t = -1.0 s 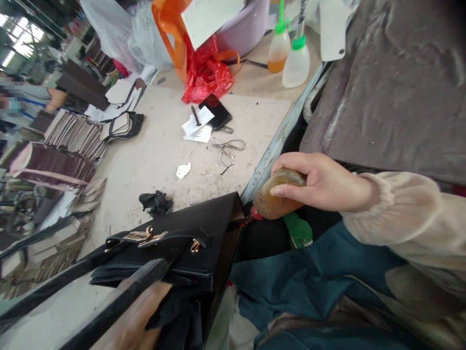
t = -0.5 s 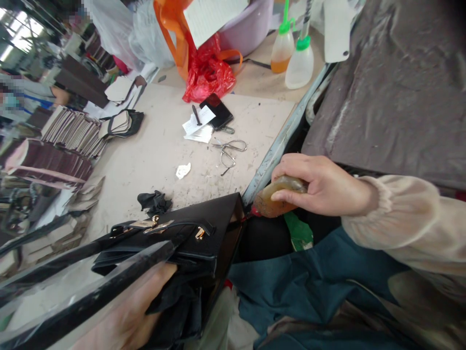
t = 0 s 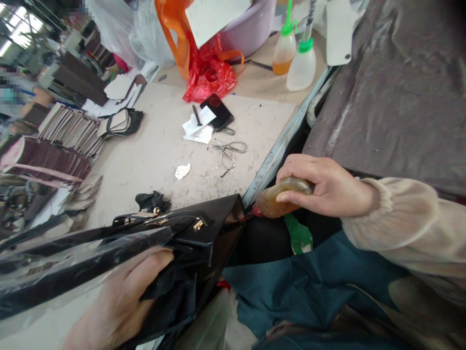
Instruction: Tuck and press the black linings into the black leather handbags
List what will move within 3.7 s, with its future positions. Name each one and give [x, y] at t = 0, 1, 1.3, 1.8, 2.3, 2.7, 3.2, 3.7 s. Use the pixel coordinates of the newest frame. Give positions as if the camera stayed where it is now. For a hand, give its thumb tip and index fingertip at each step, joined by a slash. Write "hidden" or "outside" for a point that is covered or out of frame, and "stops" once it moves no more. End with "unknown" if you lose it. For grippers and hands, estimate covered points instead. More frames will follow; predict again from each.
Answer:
black leather handbag: [178, 251] [178, 233] [177, 232] [177, 231] [177, 229] [177, 230] stops
amber glue bottle with red nozzle: [282, 198] [278, 191] [278, 180] [280, 189] [276, 183] [281, 190] stops
left hand: [165, 271]/[175, 263] [158, 244]/[170, 231] [153, 246]/[167, 231] [155, 243]/[169, 229] [158, 239]/[169, 227] [160, 237]/[170, 227] [159, 236]/[170, 225] [156, 247]/[172, 231]
right hand: [280, 198]/[278, 190] [277, 189]/[279, 181] [277, 178]/[280, 172] [279, 185]/[281, 177] [277, 180]/[278, 174] [280, 187]/[282, 180] stops

